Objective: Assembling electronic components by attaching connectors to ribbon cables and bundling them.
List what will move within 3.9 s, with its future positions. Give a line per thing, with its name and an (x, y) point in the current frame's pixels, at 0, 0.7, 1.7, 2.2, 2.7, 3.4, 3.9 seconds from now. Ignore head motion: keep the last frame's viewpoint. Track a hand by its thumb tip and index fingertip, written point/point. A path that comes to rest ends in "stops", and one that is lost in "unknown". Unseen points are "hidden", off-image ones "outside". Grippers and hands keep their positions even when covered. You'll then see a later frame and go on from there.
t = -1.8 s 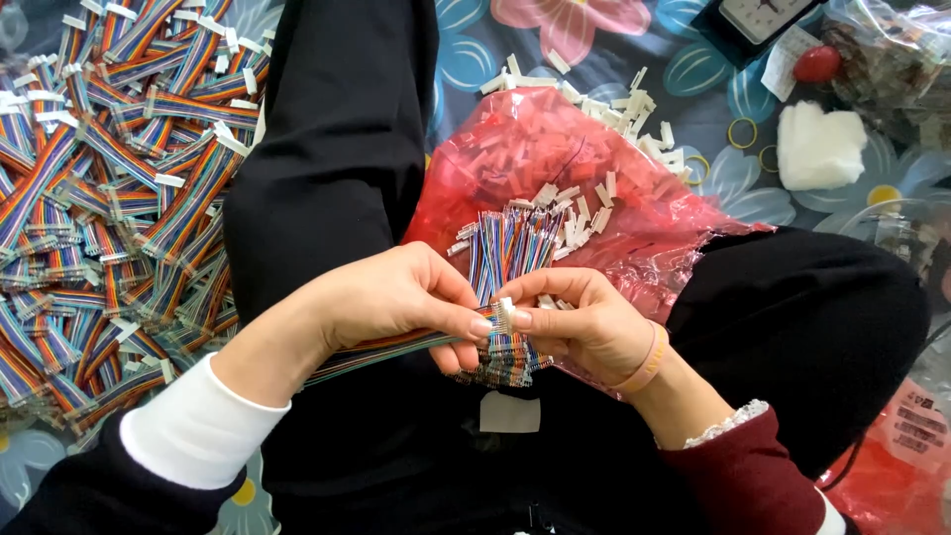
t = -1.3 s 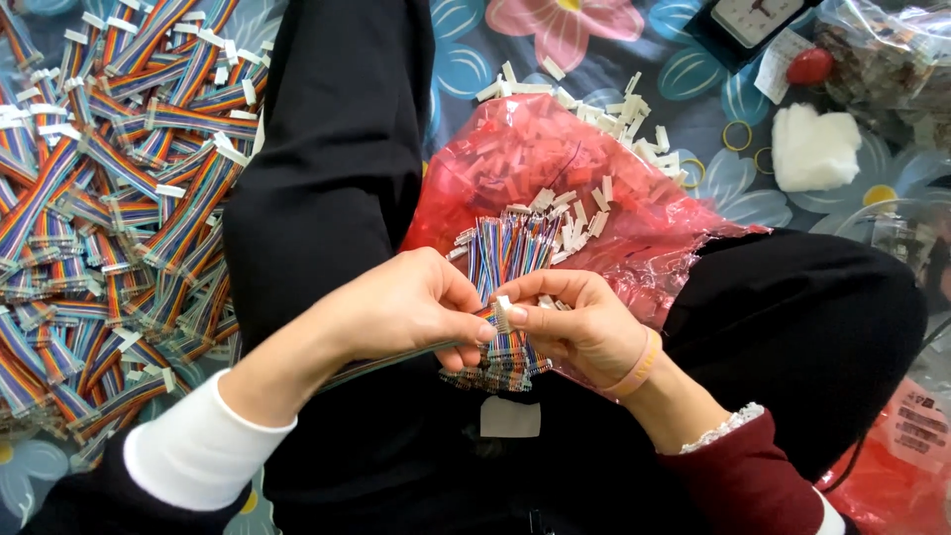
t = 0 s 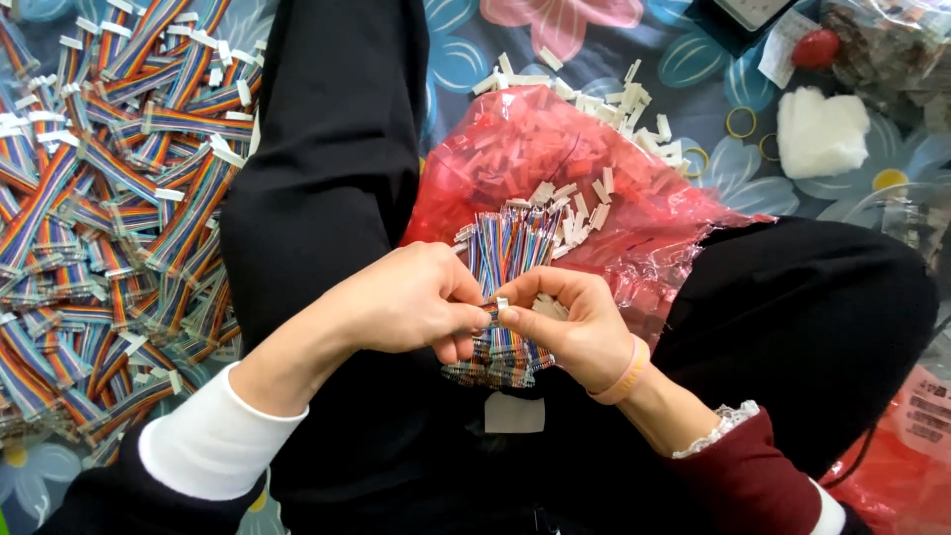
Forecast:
rainbow ribbon cable: hidden hidden hidden (498, 288) (507, 218) (464, 259) (449, 277)
left hand: (481, 324)/(490, 339) (478, 311)/(470, 339) (418, 282)/(414, 248) (485, 327)/(498, 324) (495, 313)/(478, 257) (500, 292)/(506, 274) (445, 242)/(467, 230)
right hand: (492, 312)/(495, 297) (502, 306)/(503, 291) (520, 300)/(560, 318) (507, 311)/(534, 341) (506, 318)/(486, 327) (485, 353)/(504, 368) (487, 365)/(504, 374)

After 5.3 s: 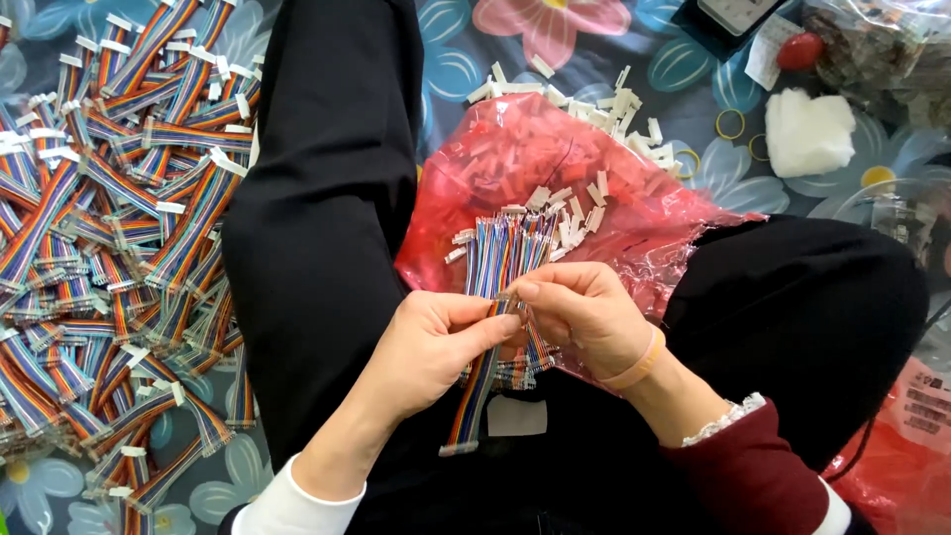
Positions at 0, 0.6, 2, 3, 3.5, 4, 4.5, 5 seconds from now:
rainbow ribbon cable: (481, 374) (476, 380) (489, 374) (485, 378) (487, 393) (491, 400) (487, 397) (475, 369)
left hand: (507, 325)/(516, 324) (513, 335)/(520, 334) (519, 318)/(532, 320) (514, 321)/(524, 322) (519, 333)/(526, 332) (525, 334)/(534, 333) (523, 334)/(531, 331) (521, 307)/(535, 315)
right hand: (522, 286)/(509, 291) (518, 302)/(513, 308) (523, 299)/(509, 294) (515, 292)/(508, 294) (501, 304)/(488, 310) (509, 299)/(503, 311) (504, 311)/(500, 313) (529, 267)/(502, 281)

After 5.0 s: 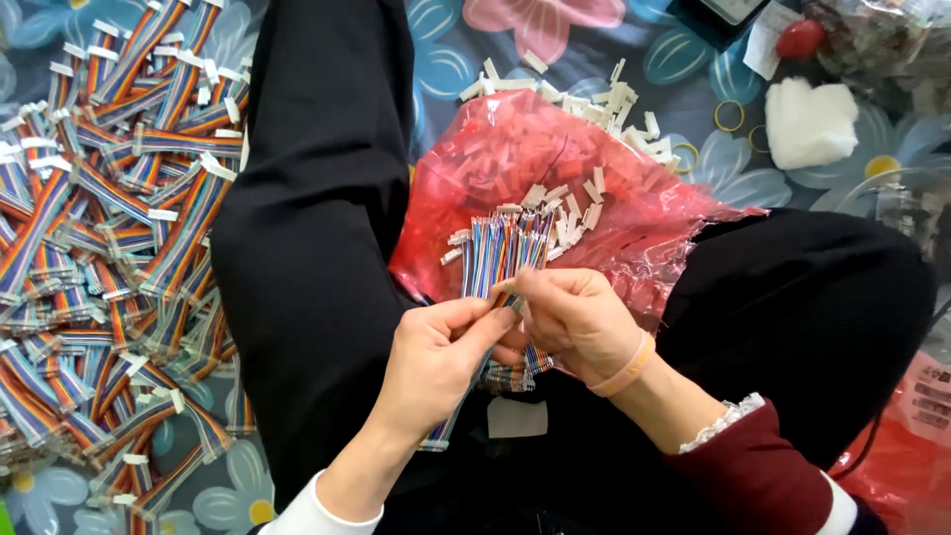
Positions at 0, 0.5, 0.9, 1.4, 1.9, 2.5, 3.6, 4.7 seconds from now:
rainbow ribbon cable: (468, 374) (407, 347) (428, 363) (460, 387) (455, 374) (419, 371) (410, 365) (417, 339)
left hand: (514, 311)/(528, 318) (443, 287)/(457, 287) (468, 310)/(478, 308) (515, 353)/(527, 365) (517, 340)/(525, 342) (497, 351)/(500, 360) (489, 341)/(491, 355) (486, 326)/(488, 342)
right hand: (521, 270)/(495, 284) (527, 308)/(528, 298) (512, 336)/(517, 302) (518, 330)/(518, 346) (512, 317)/(494, 312) (527, 323)/(511, 309) (512, 322)/(508, 310) (508, 308)/(509, 298)

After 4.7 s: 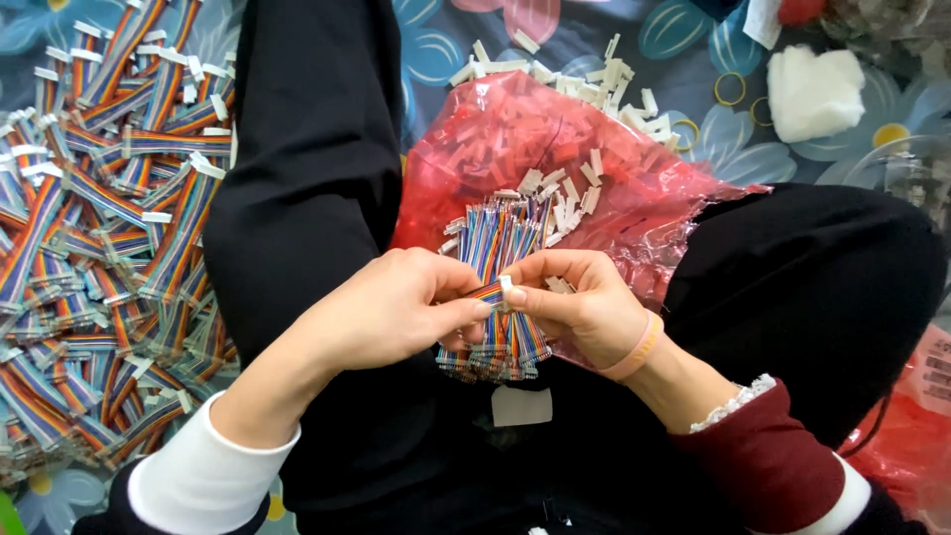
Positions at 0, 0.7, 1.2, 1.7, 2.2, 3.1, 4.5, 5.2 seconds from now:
rainbow ribbon cable: (416, 330) (415, 322) (409, 326) (310, 289) (187, 243) stops
rainbow ribbon cable: hidden hidden hidden hidden (483, 273) (361, 153) (468, 227) (472, 363)
white plastic connector: (505, 290) (501, 281) (500, 296) (362, 244) (177, 174) stops
left hand: (483, 315)/(486, 331) (494, 299)/(486, 317) (484, 310)/(487, 340) (186, 214)/(135, 148) (474, 310)/(447, 320) (305, 138)/(305, 127) (511, 270)/(517, 258) (522, 298)/(527, 300)
right hand: (506, 296)/(507, 285) (505, 291)/(502, 280) (497, 301)/(498, 292) (554, 214)/(539, 215) (540, 227)/(526, 227) (482, 333)/(472, 325) (488, 316)/(502, 335) (496, 268)/(489, 276)

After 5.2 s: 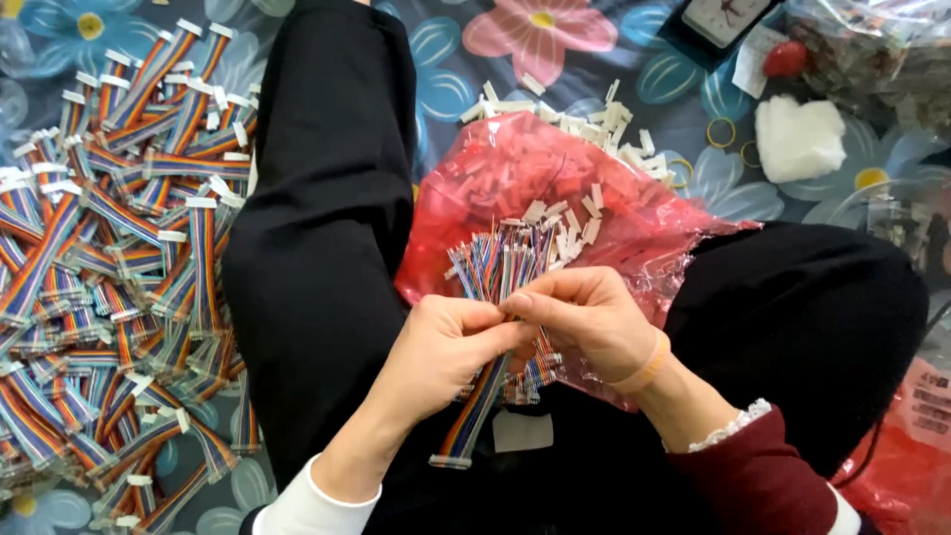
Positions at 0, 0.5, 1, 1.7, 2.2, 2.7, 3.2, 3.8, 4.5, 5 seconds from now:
rainbow ribbon cable: (480, 391) (493, 389) (488, 388) (489, 391) (481, 397) (480, 381) (473, 362) (456, 363) (442, 399) (453, 393)
white plastic connector: hidden hidden hidden hidden hidden hidden hidden (535, 305) (514, 319) (502, 326)
left hand: (530, 328)/(534, 330) (534, 329)/(535, 330) (530, 331)/(531, 329) (535, 338)/(537, 333) (527, 338)/(529, 333) (523, 318)/(532, 318) (510, 312)/(520, 313) (497, 302)/(507, 303) (508, 366)/(517, 369) (515, 360)/(525, 361)
right hand: (506, 299)/(498, 306) (521, 282)/(514, 306) (528, 284)/(530, 315) (521, 294)/(525, 314) (523, 284)/(502, 309) (537, 272)/(508, 286) (531, 284)/(515, 289) (537, 285)/(500, 255) (515, 323)/(493, 276) (519, 323)/(511, 312)

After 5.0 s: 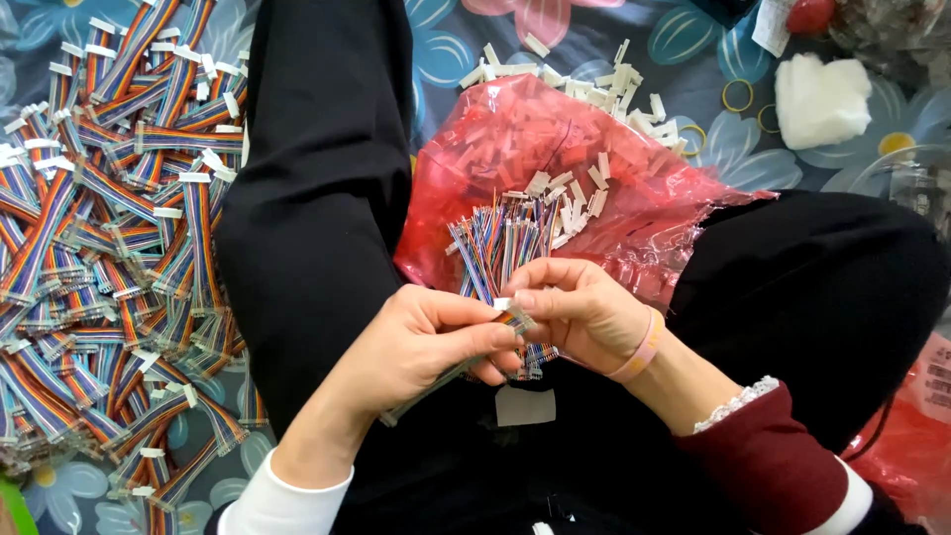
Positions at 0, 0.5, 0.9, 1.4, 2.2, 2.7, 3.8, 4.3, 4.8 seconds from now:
rainbow ribbon cable: (450, 372) (416, 372) (410, 365) (407, 365) (412, 361) (414, 349) (159, 223) (170, 281) (170, 281)
rainbow ribbon cable: hidden hidden hidden hidden hidden hidden hidden (467, 288) (475, 222)
white plastic connector: (502, 303) (506, 306) (503, 312) (499, 324) (497, 315) (501, 312) (183, 166) (180, 212) (180, 212)
left hand: (514, 339)/(524, 339) (488, 355)/(493, 363) (487, 347)/(488, 356) (481, 347)/(484, 357) (489, 338)/(490, 350) (483, 334)/(486, 362) (183, 199)/(172, 170) (483, 301)/(515, 279) (534, 283)/(530, 296)
right hand: (520, 300)/(511, 288) (518, 319)/(504, 310) (514, 324)/(500, 313) (506, 331)/(496, 315) (497, 323)/(498, 314) (496, 318)/(498, 308) (486, 350)/(540, 332) (520, 329)/(536, 359) (508, 319)/(510, 346)

